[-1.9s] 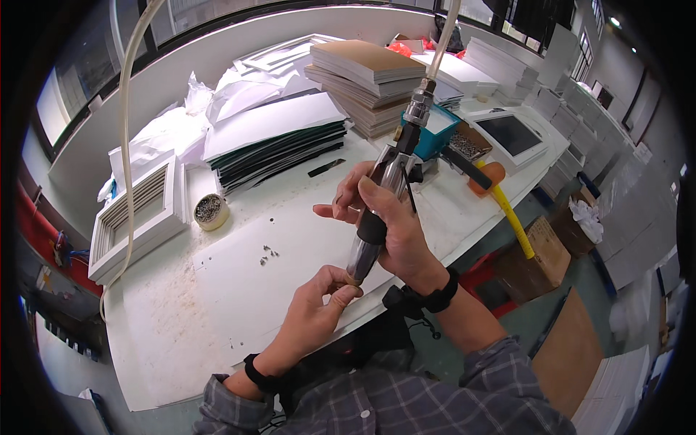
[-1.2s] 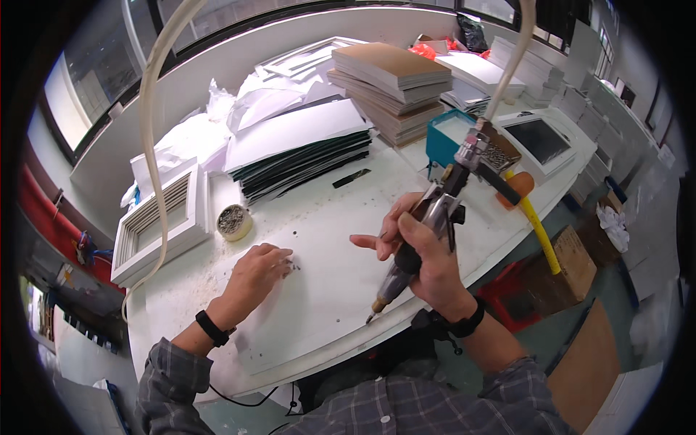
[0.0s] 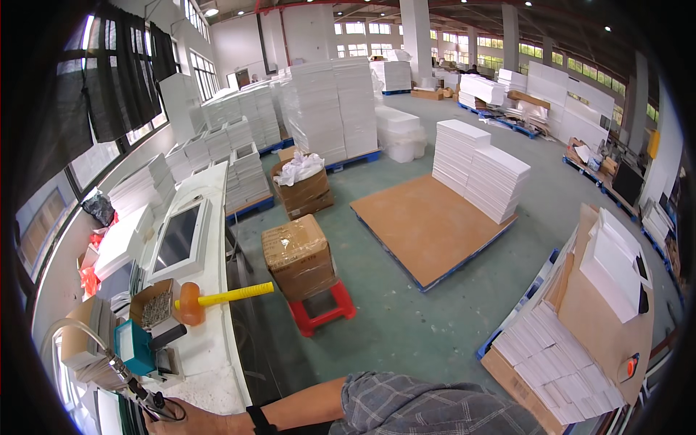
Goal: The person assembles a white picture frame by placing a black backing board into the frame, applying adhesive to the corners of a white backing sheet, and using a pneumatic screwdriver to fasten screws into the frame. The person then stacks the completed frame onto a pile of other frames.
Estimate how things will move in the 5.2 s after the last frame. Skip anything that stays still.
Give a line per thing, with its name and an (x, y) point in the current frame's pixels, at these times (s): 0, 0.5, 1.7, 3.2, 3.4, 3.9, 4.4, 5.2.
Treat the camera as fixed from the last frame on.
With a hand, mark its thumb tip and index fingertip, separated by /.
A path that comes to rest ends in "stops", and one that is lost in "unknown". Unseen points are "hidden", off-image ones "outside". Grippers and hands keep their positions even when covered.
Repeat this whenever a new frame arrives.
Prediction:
pneumatic screwdriver: (147, 398) (140, 410) outside hidden hidden hidden hidden hidden
right hand: (152, 425)/(153, 423) (138, 431)/(143, 431) unknown

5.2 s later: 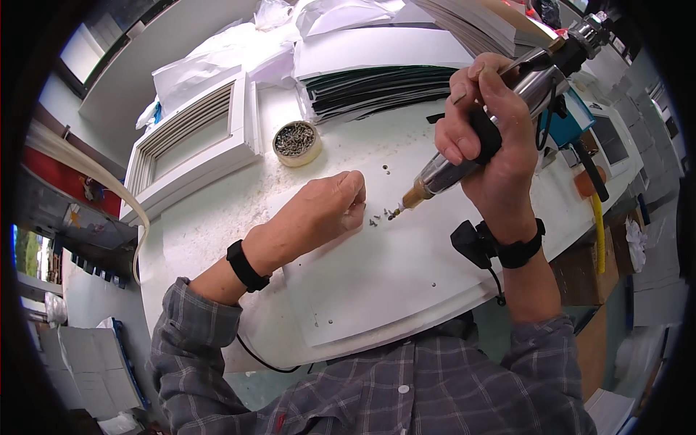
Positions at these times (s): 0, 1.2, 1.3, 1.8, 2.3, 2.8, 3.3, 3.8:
pneumatic screwdriver: (500, 117) (355, 226) (353, 224) (348, 230) (321, 238) (293, 267) (289, 284) (456, 130)
small metal screw: hidden (305, 297) (305, 297) (306, 298) (310, 302) (314, 314) stops
left hand: (356, 208)/(353, 199) (302, 301)/(300, 287) (302, 300)/(300, 286) (300, 298)/(302, 289) (306, 307)/(303, 293) (308, 319)/(310, 306) (296, 319)/(306, 304) (331, 263)/(335, 244)
right hand: (495, 71)/(475, 78) (346, 167)/(319, 175) (344, 170)/(317, 177) (340, 176)/(313, 183) (285, 208)/(279, 206) (233, 295)/(243, 269) (240, 316)/(260, 317) (402, 79)/(393, 90)

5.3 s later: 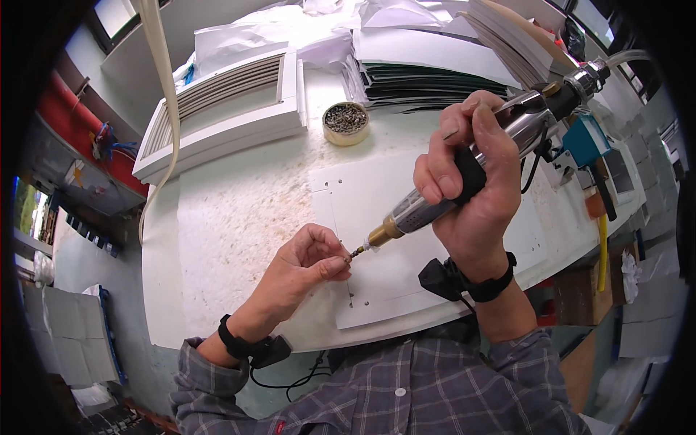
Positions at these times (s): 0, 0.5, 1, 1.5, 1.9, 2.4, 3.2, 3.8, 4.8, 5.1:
pneumatic screwdriver: (484, 158) (476, 159) (467, 157) (365, 139) (338, 148) (435, 106) (544, 139) (517, 137) (487, 122) (376, 73)
small metal screw: (350, 257) (351, 256) (350, 255) (345, 236) (340, 242) stops
small metal screw: hidden hidden hidden hidden hidden hidden (399, 216) (369, 241) (364, 233) (336, 197)
left hand: (341, 259)/(336, 247) (341, 258)/(340, 249) (341, 258)/(338, 248) (325, 250)/(332, 233) (310, 242)/(320, 220) (333, 240)/(340, 220) (399, 218)/(397, 212) (368, 236)/(362, 223) (357, 229)/(356, 219) (326, 199)/(325, 187)
right hand: (494, 106)/(462, 112) (483, 110)/(455, 115) (460, 106)/(431, 109) (293, 157)/(301, 158) (272, 186)/(287, 185) (355, 96)/(346, 95) (532, 105)/(515, 106) (525, 95)/(496, 89) (485, 76)/(459, 82) (324, 54)/(322, 68)

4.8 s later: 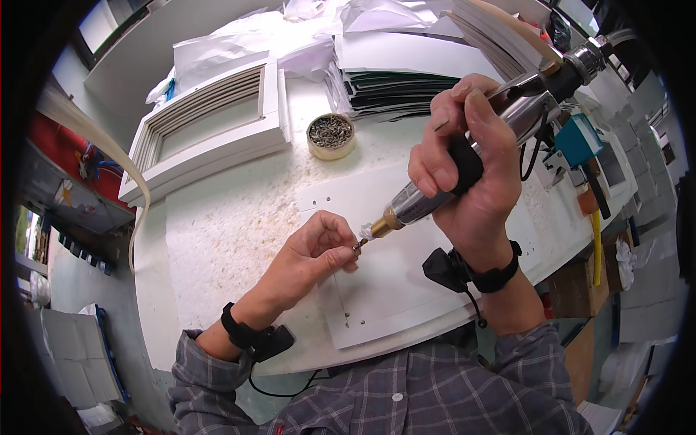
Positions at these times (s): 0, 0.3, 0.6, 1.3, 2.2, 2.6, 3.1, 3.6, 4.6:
pneumatic screwdriver: (484, 145) (362, 94) (329, 102) (301, 116) (590, 171) (608, 193) (608, 198) (616, 203) (622, 210)
small metal screw: (357, 247) (326, 211) (328, 205) (320, 212) stops
left hand: (350, 249)/(348, 238) (316, 219)/(314, 206) (305, 215)/(313, 202) (292, 213)/(300, 191) (403, 221)/(401, 213) (398, 217)/(401, 210) (403, 221)/(408, 213) (446, 241)/(443, 232) (507, 257)/(501, 247)
right hand: (483, 94)/(453, 99) (303, 77)/(303, 91) (275, 97)/(278, 104) (246, 142)/(273, 153) (582, 143)/(569, 146) (605, 173)/(594, 172) (607, 179)/(597, 172) (619, 182)/(609, 175) (628, 188)/(619, 182)

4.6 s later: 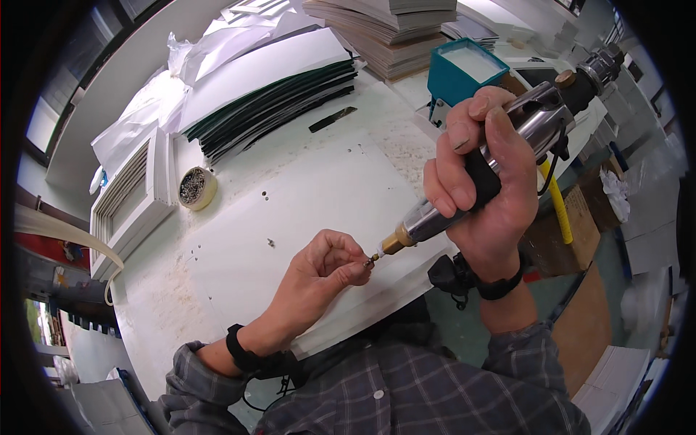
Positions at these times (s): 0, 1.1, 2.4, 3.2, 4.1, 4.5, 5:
pneumatic screwdriver: (502, 158) (478, 158) (486, 130) (456, 135) (457, 138) (471, 134) (441, 92)
small metal screw: (370, 262) (420, 226) (415, 229) stops
small metal screw: hidden hidden hidden (336, 246) (340, 247) (350, 239) (383, 185)
left hand: (362, 263)/(357, 251) (403, 228)/(409, 210) (268, 247)/(267, 238) (335, 259)/(329, 243) (342, 258)/(340, 243) (353, 252)/(344, 236) (376, 200)/(375, 186)
right hand: (505, 110)/(476, 109) (415, 167)/(430, 162) (459, 97)/(446, 104) (446, 97)/(425, 115) (449, 97)/(425, 101) (466, 92)/(440, 95) (395, 70)/(393, 82)

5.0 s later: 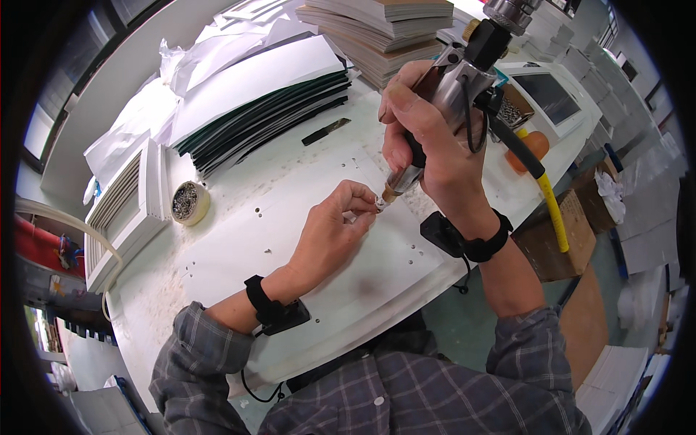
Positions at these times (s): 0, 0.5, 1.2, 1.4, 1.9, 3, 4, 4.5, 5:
pneumatic screwdriver: (440, 114) (428, 111) (452, 104) (464, 114) (458, 137) (433, 135) (373, 73) (353, 81) (385, 96)
small metal screw: hidden hidden (269, 250) (271, 247) (301, 248) (323, 246) (358, 163) (348, 164) hidden
left hand: (371, 217)/(370, 202) (368, 212)/(374, 195) (257, 257)/(257, 239) (265, 259)/(264, 249) (296, 255)/(288, 248) (319, 250)/(308, 238) (341, 172)/(349, 161) (331, 174)/(340, 149) (323, 214)/(347, 204)
right hand: (392, 91)/(389, 103) (378, 100)/(373, 110) (414, 77)/(405, 88) (446, 80)/(435, 90) (448, 94)/(423, 100) (431, 93)/(402, 94) (329, 65)/(334, 76) (309, 91)/(323, 106) (369, 30)/(339, 53)

